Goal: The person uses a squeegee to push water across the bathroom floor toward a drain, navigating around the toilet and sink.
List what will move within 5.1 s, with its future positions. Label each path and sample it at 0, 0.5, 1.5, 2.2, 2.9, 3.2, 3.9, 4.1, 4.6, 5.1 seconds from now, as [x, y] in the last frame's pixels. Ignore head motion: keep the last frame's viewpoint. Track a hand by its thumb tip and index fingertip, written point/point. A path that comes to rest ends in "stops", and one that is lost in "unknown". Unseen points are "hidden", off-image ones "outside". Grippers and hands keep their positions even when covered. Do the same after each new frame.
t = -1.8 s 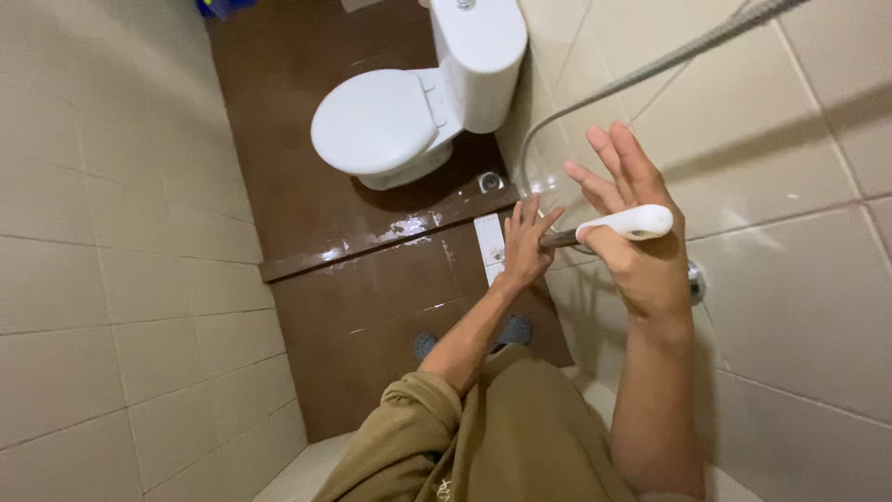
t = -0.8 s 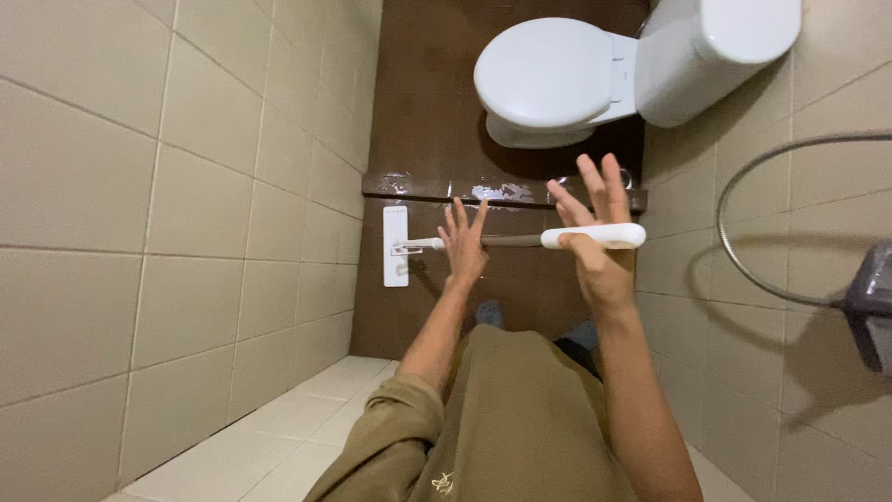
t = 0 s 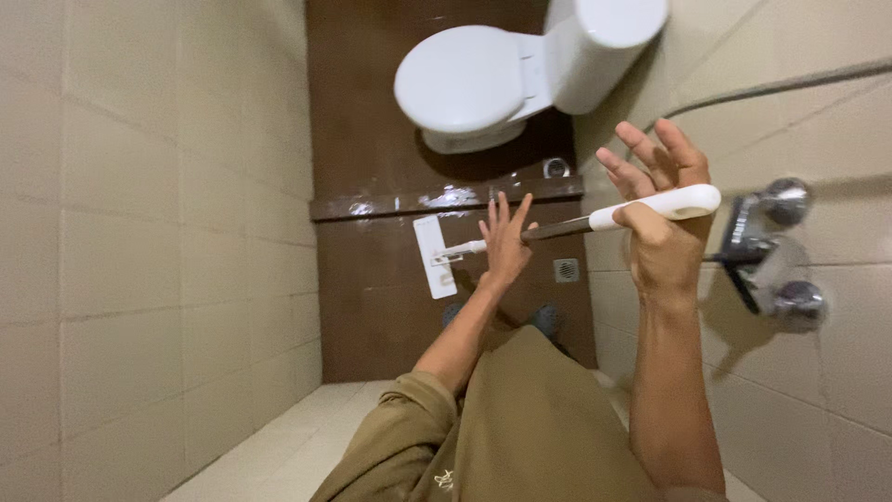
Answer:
white flat squeegee mop with metal pole: [542, 233] [697, 230] [491, 235] [386, 253] [593, 229] [677, 236] [639, 231] [574, 228] [402, 248] [409, 253]
left hand: [533, 229]/[531, 196] [673, 230]/[678, 197] [475, 250]/[491, 199] [388, 262]/[383, 225] [573, 237]/[585, 211] [653, 238]/[663, 218] [619, 240]/[637, 205] [559, 242]/[576, 197] [401, 251]/[407, 213] [406, 260]/[403, 226]
right hand: [624, 213]/[660, 124] [816, 216]/outside [540, 228]/[568, 133] [411, 252]/[430, 181] [690, 215]/[766, 101] [784, 226]/[881, 110] [720, 221]/[782, 118] [644, 211]/[699, 115] [415, 235]/[420, 175] [437, 245]/[460, 176]

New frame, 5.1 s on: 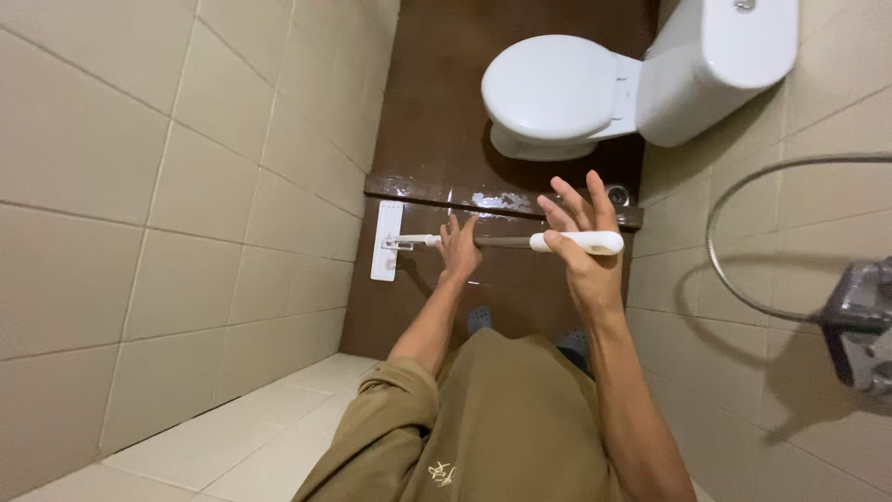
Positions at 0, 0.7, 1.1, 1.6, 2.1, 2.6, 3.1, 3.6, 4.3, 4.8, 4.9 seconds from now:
white flat squeegee mop with metal pole: [489, 241] [757, 275] [810, 282] [722, 267] [541, 234] [446, 231] [462, 245] [521, 281] [563, 325] [503, 311] [500, 309]
left hand: [469, 250]/[475, 215] [700, 281]/[719, 248] [758, 287]/[774, 263] [674, 272]/[694, 257] [523, 249]/[540, 225] [436, 242]/[448, 218] [447, 251]/[453, 230] [488, 262]/[486, 251] [536, 288]/[520, 279] [489, 283]/[482, 278] [488, 280]/[480, 280]
right hand: [552, 236]/[591, 174] outside outside [857, 262]/outside [613, 225]/[673, 142] [481, 223]/[489, 180] [504, 261]/[500, 208] [594, 323]/[576, 293] [626, 384]/[610, 359] [560, 368]/[547, 349] [556, 366]/[543, 344]

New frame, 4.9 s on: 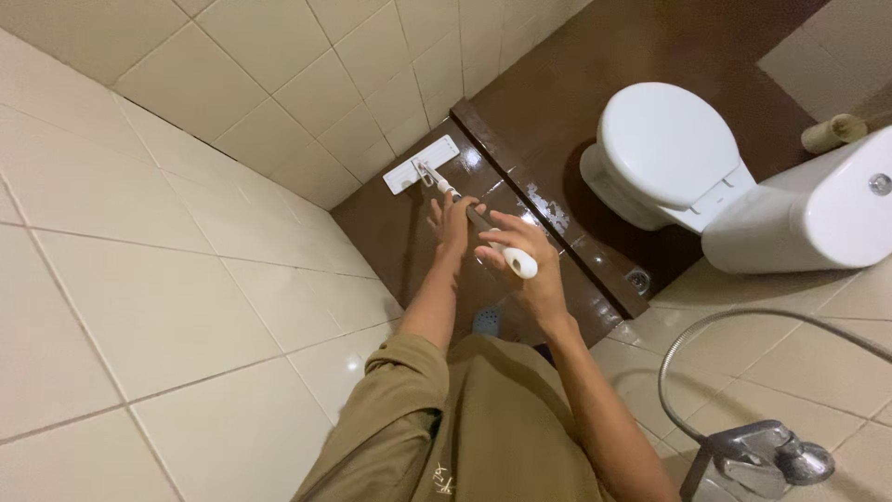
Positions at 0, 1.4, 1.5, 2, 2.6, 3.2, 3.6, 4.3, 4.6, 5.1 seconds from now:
white flat squeegee mop with metal pole: [474, 216] [463, 209] [460, 209] [481, 217] [460, 210] [459, 224] [453, 234] [420, 241] [449, 236] [444, 222]
left hand: [484, 207]/[478, 204] [476, 200]/[466, 188] [477, 204]/[465, 188] [494, 208]/[482, 206] [469, 208]/[464, 192] [464, 208]/[460, 214] [462, 217]/[467, 228] [439, 222]/[433, 220] [473, 218]/[465, 218] [457, 205]/[454, 200]
right hand: [478, 256]/[483, 236] [473, 248]/[479, 221] [473, 252]/[478, 224] [486, 238]/[493, 203] [469, 232]/[471, 219] [465, 239]/[469, 219] [460, 242]/[459, 226] [432, 278]/[428, 251] [461, 243]/[452, 211] [457, 250]/[454, 223]

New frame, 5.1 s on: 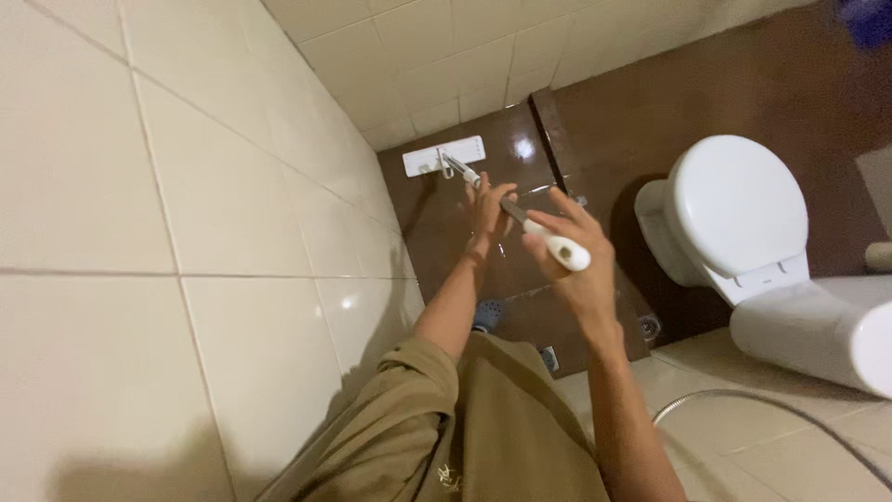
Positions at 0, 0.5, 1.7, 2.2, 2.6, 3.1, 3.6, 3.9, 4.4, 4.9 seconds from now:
white flat squeegee mop with metal pole: [509, 206] [557, 215] [609, 220] [614, 214] [573, 204] [635, 234] [604, 192] [570, 182] [586, 214] [669, 286]
left hand: [520, 193]/[517, 188] [558, 204]/[550, 201] [609, 204]/[608, 206] [605, 204]/[614, 194] [570, 201]/[567, 197] [630, 233]/[619, 241] [594, 191]/[597, 189] [564, 180]/[563, 169] [564, 207]/[575, 197] [641, 278]/[652, 272]
right hand: [527, 241]/[533, 214] [591, 235]/[601, 203] [668, 225]/[666, 197] [674, 220]/[675, 195] [601, 244]/[606, 217] [739, 242]/[754, 211] [674, 182]/[687, 149] [603, 204]/[620, 176] [633, 251]/[654, 223] [795, 326]/[862, 306]

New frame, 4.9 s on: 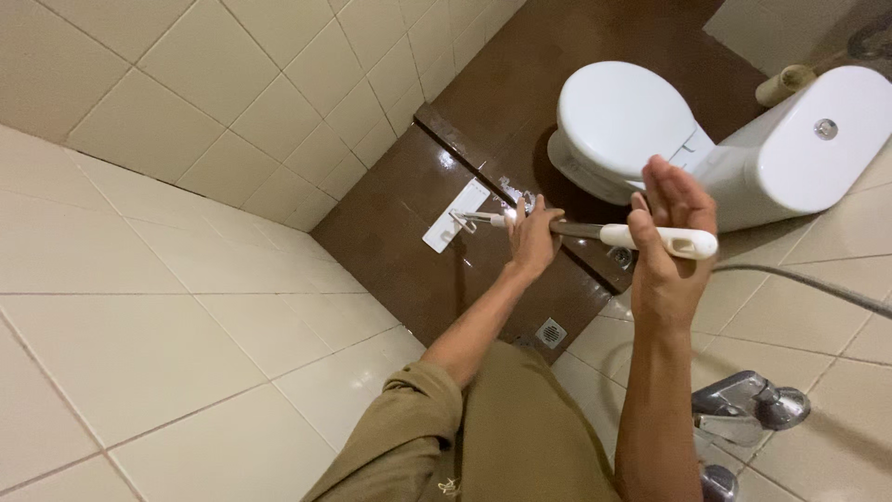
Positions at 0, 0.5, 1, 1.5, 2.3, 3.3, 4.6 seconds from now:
white flat squeegee mop with metal pole: [564, 227] [524, 217] [464, 163] [469, 171] [633, 275] [560, 209] [578, 226]
left hand: [557, 228]/[564, 218] [515, 211]/[525, 210] [455, 176]/[469, 168] [458, 192]/[473, 173] [598, 280]/[628, 265] [533, 228]/[554, 213] [556, 249]/[573, 235]
right hand: [635, 216]/[671, 174] [574, 227]/[589, 194] [497, 164]/[511, 121] [513, 162]/[551, 138] [749, 292]/[838, 247] [638, 202]/[698, 158] [655, 204]/[727, 156]

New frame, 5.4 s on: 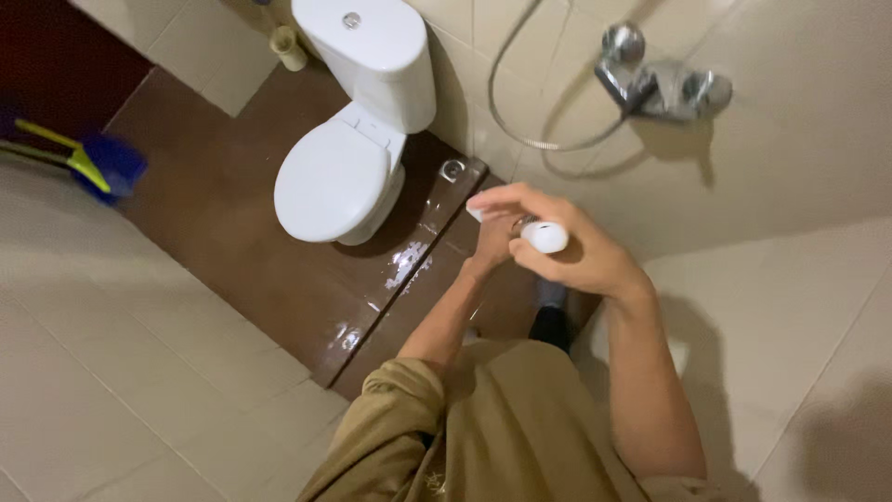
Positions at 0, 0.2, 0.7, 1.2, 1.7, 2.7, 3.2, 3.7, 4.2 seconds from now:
white flat squeegee mop with metal pole: [520, 226] [516, 254] [529, 358] [536, 487] [550, 446] outside [583, 471] [567, 479] outside
left hand: [536, 227]/[541, 210] [529, 248]/[532, 233] [541, 336]/[540, 311] [554, 445]/[565, 426] [566, 411]/[570, 389] [589, 470]/[593, 455] [581, 440]/[586, 414] [576, 457]/[576, 433] [587, 500]/[598, 470]
right hand: [518, 251]/[481, 208] [498, 270]/[503, 237] [538, 441]/[533, 402] outside outside outside outside outside outside

